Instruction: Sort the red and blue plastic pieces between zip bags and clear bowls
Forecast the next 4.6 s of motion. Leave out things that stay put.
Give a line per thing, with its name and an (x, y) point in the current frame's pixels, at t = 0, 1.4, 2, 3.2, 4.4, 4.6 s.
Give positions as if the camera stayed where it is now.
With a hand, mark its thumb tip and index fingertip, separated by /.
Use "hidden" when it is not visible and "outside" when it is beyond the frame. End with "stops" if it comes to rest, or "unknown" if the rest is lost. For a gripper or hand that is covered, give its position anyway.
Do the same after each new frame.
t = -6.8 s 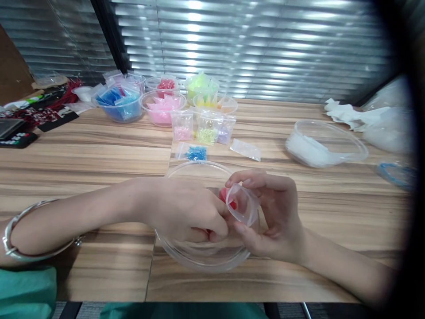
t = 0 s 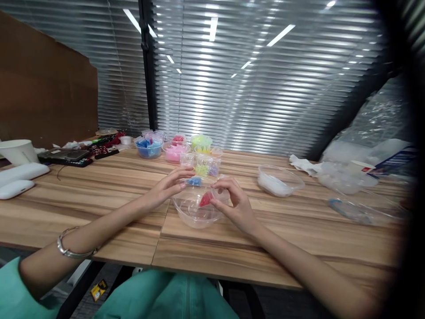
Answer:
zip bag of red pieces: (209, 198) (230, 185) (230, 186) (228, 185) (226, 180) (227, 180)
left hand: (187, 184)/(197, 176) (178, 175)/(183, 172) (170, 168)/(170, 165) (166, 174)/(167, 170) (168, 177)/(169, 172) (169, 178)/(170, 172)
right hand: (212, 200)/(212, 188) (237, 174)/(237, 167) (229, 177)/(237, 167) (225, 180)/(233, 168) (221, 181)/(231, 171) (220, 182)/(230, 171)

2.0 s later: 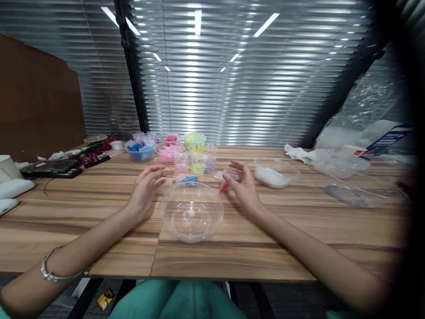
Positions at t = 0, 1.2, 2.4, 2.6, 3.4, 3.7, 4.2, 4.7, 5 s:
left hand: (163, 171)/(163, 168) (161, 178)/(161, 173) (163, 180)/(164, 175) (164, 181)/(165, 175) (164, 181)/(165, 176) (164, 182)/(165, 176) (164, 181)/(165, 176) (168, 178)/(173, 173) (171, 178)/(176, 172)
right hand: (226, 174)/(232, 163) (221, 177)/(229, 164) (218, 179)/(227, 167) (217, 180)/(226, 168) (216, 184)/(226, 169) (216, 184)/(226, 169) (215, 184)/(225, 169) (215, 185)/(225, 168) (220, 179)/(223, 170)

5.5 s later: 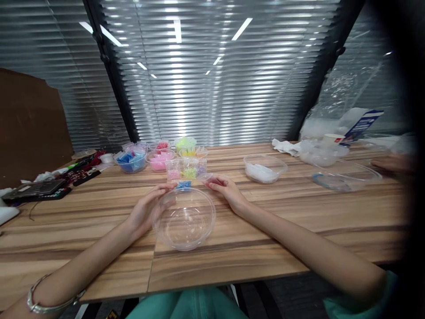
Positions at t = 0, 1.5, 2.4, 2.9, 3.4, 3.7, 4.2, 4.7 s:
zip bag of red pieces: (211, 183) (186, 171) (171, 185) stops
zip bag of blue pieces: (183, 184) (183, 184) (183, 184) (183, 184) (183, 186) (181, 186) (166, 184) outside
clear bowl with blue pieces: (344, 177) (344, 177) (344, 177) (312, 186) (276, 196) (240, 207) (235, 211) (235, 211)
left hand: (167, 191)/(171, 186) (168, 193)/(169, 188) (165, 191)/(167, 186) (172, 187)/(173, 182) (179, 191)/(180, 184) (179, 195)/(179, 182) (165, 191)/(163, 176) outside/(203, 248)
right hand: (209, 183)/(207, 183) (193, 167)/(195, 164) (284, 142)/(294, 127) unknown

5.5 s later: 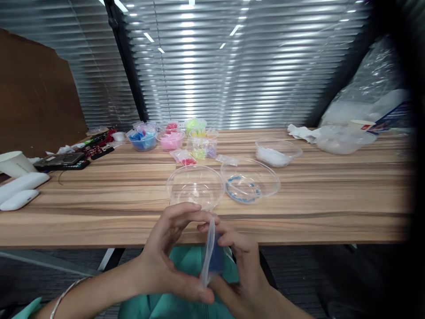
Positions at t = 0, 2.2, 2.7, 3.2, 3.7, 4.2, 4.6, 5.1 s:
zip bag of blue pieces: (212, 253) (212, 275) (215, 266) (215, 260) (207, 248) (211, 238) (212, 245) (221, 251)
pinch of blue plastic pieces: hidden hidden hidden hidden hidden (222, 194) (215, 226) hidden
left hand: outside/(193, 208) outside/(225, 248) (215, 301)/(223, 243) (216, 289)/(223, 240) (210, 260)/(214, 222) (222, 235)/(217, 211) (225, 239)/(221, 213) (225, 250)/(229, 225)
right hand: (207, 281)/(219, 242) (224, 189)/(216, 188) unknown

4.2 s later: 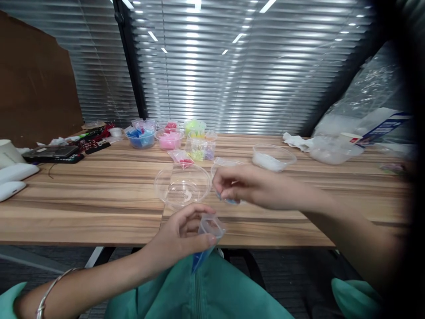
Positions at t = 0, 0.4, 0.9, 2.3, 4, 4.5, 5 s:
zip bag of blue pieces: (207, 239) (207, 247) (216, 251) (199, 192) (198, 190) (197, 193) (196, 195)
pinch of blue plastic pieces: (220, 196) (211, 228) hidden hidden hidden hidden hidden
left hand: (218, 237)/(214, 213) (221, 241)/(217, 215) (221, 252)/(224, 227) (201, 213)/(207, 179) (203, 204)/(210, 174) unknown
right hand: (223, 193)/(224, 197) (212, 227)/(212, 236) (216, 230)/(211, 247) (215, 189)/(211, 198) unknown

